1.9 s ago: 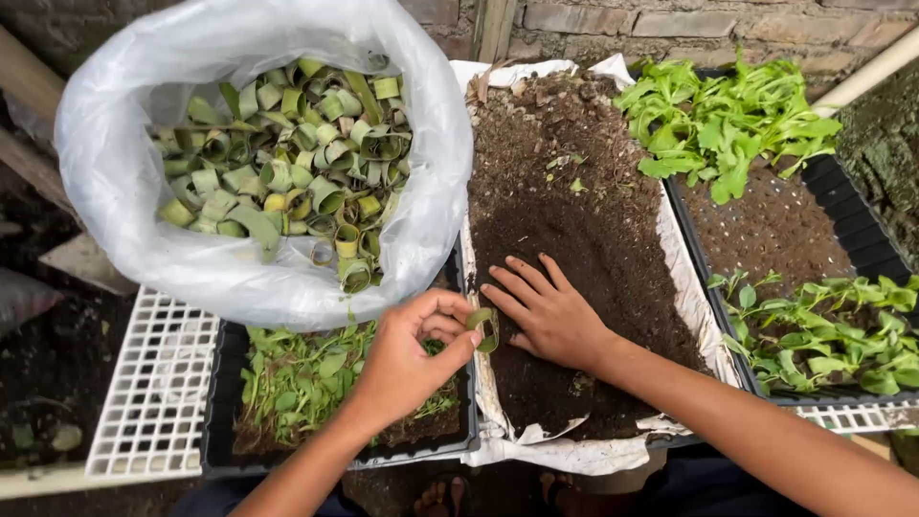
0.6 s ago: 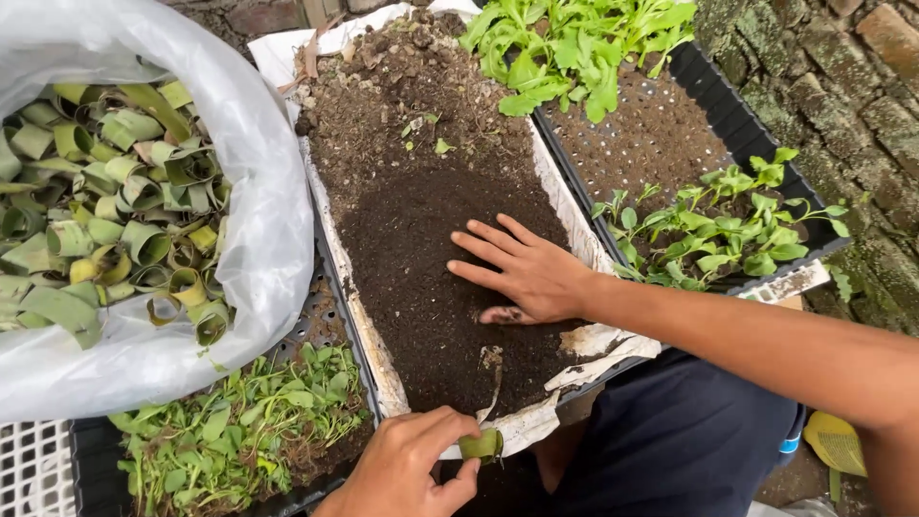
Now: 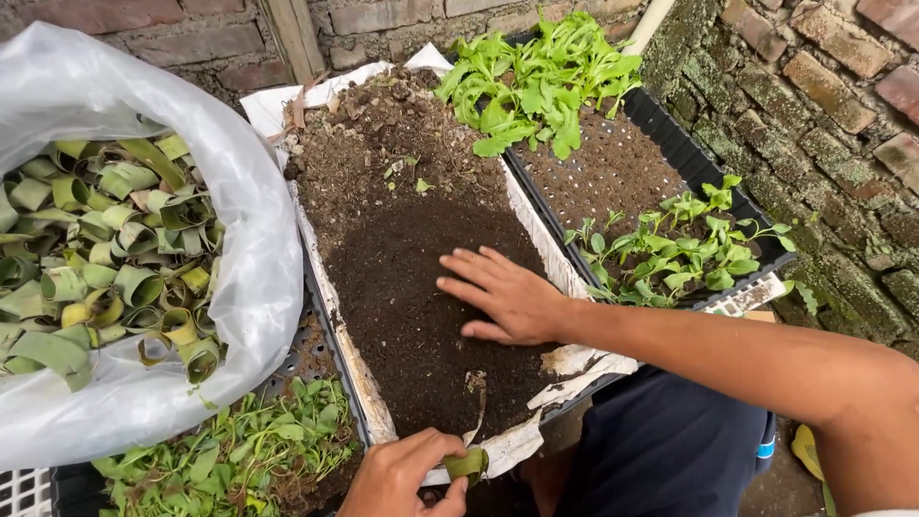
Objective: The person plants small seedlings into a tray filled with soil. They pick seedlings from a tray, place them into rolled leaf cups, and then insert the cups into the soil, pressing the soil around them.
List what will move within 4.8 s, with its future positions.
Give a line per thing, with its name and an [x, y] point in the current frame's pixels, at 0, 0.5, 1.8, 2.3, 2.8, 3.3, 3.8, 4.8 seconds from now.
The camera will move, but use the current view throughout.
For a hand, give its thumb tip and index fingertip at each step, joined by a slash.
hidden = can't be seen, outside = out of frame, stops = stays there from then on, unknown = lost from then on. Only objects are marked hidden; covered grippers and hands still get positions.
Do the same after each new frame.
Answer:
rolled leaf cup: [465, 464] [466, 467] [482, 461] [491, 472] [489, 474] [472, 423] [436, 355] [450, 348]
left hand: [458, 476]/[467, 457] [460, 478]/[466, 457] [463, 477]/[467, 464] [465, 492]/[467, 479] [462, 489]/[465, 476] [453, 438]/[458, 428] [421, 347]/[429, 333] outside
right hand: [463, 332]/[437, 281] [472, 290]/[474, 277] [483, 332]/[459, 350] [420, 359]/[379, 358] [416, 342]/[381, 344] [453, 327]/[425, 331] [466, 306]/[451, 307] [492, 302]/[490, 287]

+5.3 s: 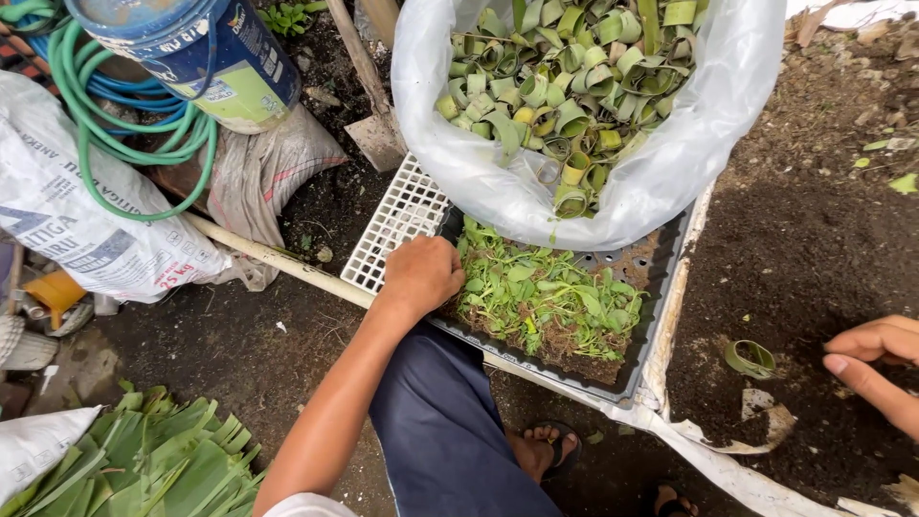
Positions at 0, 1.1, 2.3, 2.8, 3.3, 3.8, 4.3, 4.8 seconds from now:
rolled leaf cup: [750, 359] [750, 359] [737, 351] [738, 344] [764, 359] [740, 353] [751, 356] [751, 356]
small green seedling: hidden hidden [772, 311] [756, 317] [726, 293] [748, 313] [774, 326] [779, 315]
left hand: [461, 274]/[446, 291] [450, 269]/[437, 284] [754, 330]/[791, 280] [731, 330]/[766, 279] [711, 309]/[736, 252] [730, 325]/[767, 269] [752, 336]/[795, 289] [762, 341]/[803, 283]
right hand: [832, 360]/[830, 352] [825, 378]/[813, 361] [757, 371]/[751, 345] [737, 366]/[756, 315] [764, 371]/[759, 347] [743, 380]/[750, 338] [863, 338]/[847, 315] [885, 331]/[894, 294]

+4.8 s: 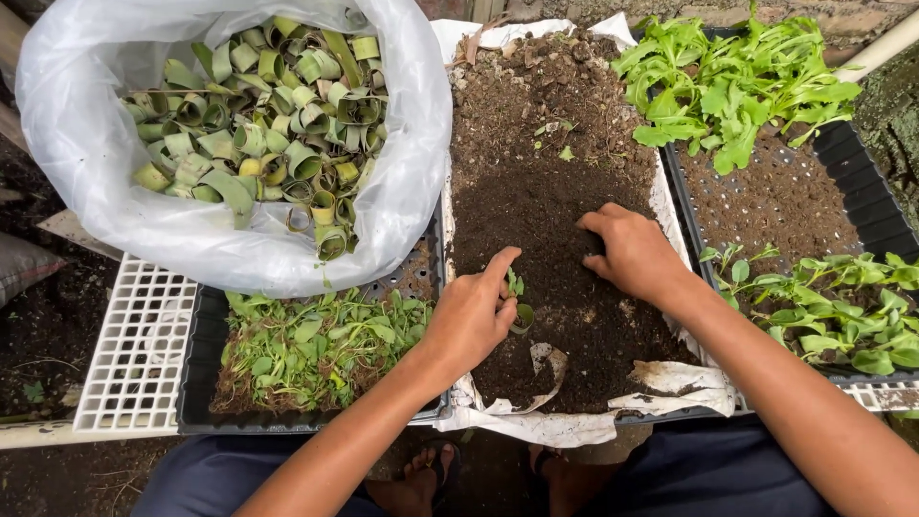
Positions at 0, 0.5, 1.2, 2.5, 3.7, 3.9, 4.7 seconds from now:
small green seedling: [514, 286] [509, 288] [513, 296] [515, 294] [515, 305] stops
left hand: [511, 311]/[519, 255] [502, 310]/[515, 256] [505, 316]/[518, 263] [505, 314]/[518, 263] [507, 323]/[524, 273] [507, 317]/[528, 280] [505, 318]/[517, 315]
right hand: [590, 265]/[585, 237] [536, 329]/[528, 304] [547, 333]/[520, 328] [562, 328]/[544, 291] [596, 265]/[583, 232] [536, 271]/[529, 222] [567, 337]/[556, 324]

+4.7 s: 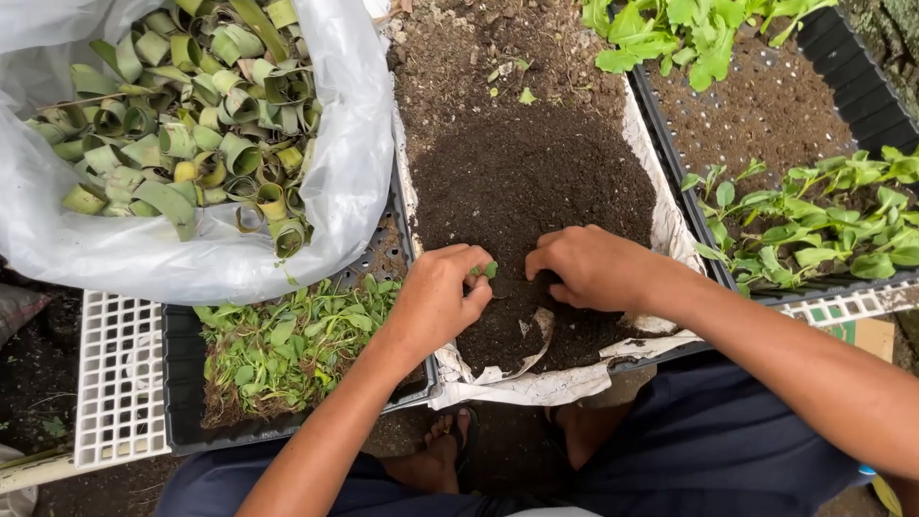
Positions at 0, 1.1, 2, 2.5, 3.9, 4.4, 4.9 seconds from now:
small green seedling: [485, 270] [486, 273] [490, 277] [497, 278] [506, 279] [516, 270] [527, 267]
left hand: [479, 281]/[492, 276] [480, 277]/[484, 286] [484, 289]/[494, 274] [488, 304]/[506, 254] [529, 311]/[502, 236] [529, 312]/[495, 233] [516, 321]/[492, 233]
right hand: [549, 290]/[537, 278] [535, 328]/[491, 289] [549, 318]/[504, 283] [553, 297]/[518, 261] [515, 287]/[504, 254] [515, 287]/[515, 248] [526, 276]/[518, 243]

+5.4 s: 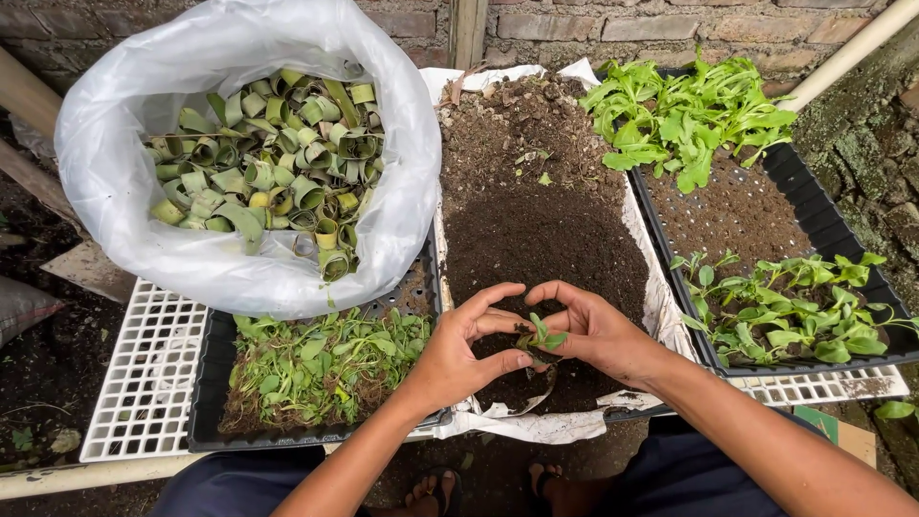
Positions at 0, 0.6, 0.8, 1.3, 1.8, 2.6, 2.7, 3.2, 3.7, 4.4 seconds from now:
rolled leaf cup: [541, 352] [537, 358] [534, 345] [604, 293] hidden hidden hidden hidden hidden hidden
small green seedling: [544, 335] [543, 339] [530, 319] [611, 262] hidden hidden hidden hidden hidden hidden
rolled leaf cup: hidden hidden hidden hidden hidden hidden hidden hidden [513, 296] [478, 319]
left hand: [532, 357]/[524, 285] [529, 362]/[521, 288] [514, 352]/[503, 284] [475, 345]/[458, 287] unknown
right hand: [537, 342]/[526, 307] [536, 357]/[520, 324] [541, 374]/[512, 313] [612, 303]/[601, 283] [733, 266]/[737, 242] [554, 306]/[570, 304] [549, 310]/[577, 309] [576, 306]/[557, 280] [568, 299]/[555, 268] [502, 350]/[505, 346]

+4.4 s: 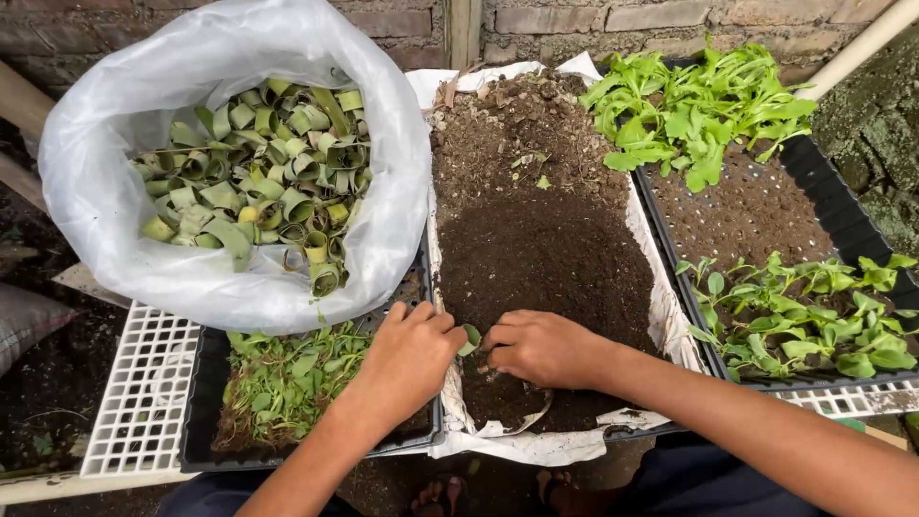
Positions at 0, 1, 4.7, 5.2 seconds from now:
rolled leaf cup: [468, 339] [505, 352] stops
left hand: [452, 341]/[458, 343] [454, 340]/[472, 327] [333, 372]/[330, 360] [251, 343]/[255, 334]
right hand: [499, 366]/[502, 362] [565, 310]/[556, 296] [642, 313]/[624, 270] [651, 316]/[632, 269]

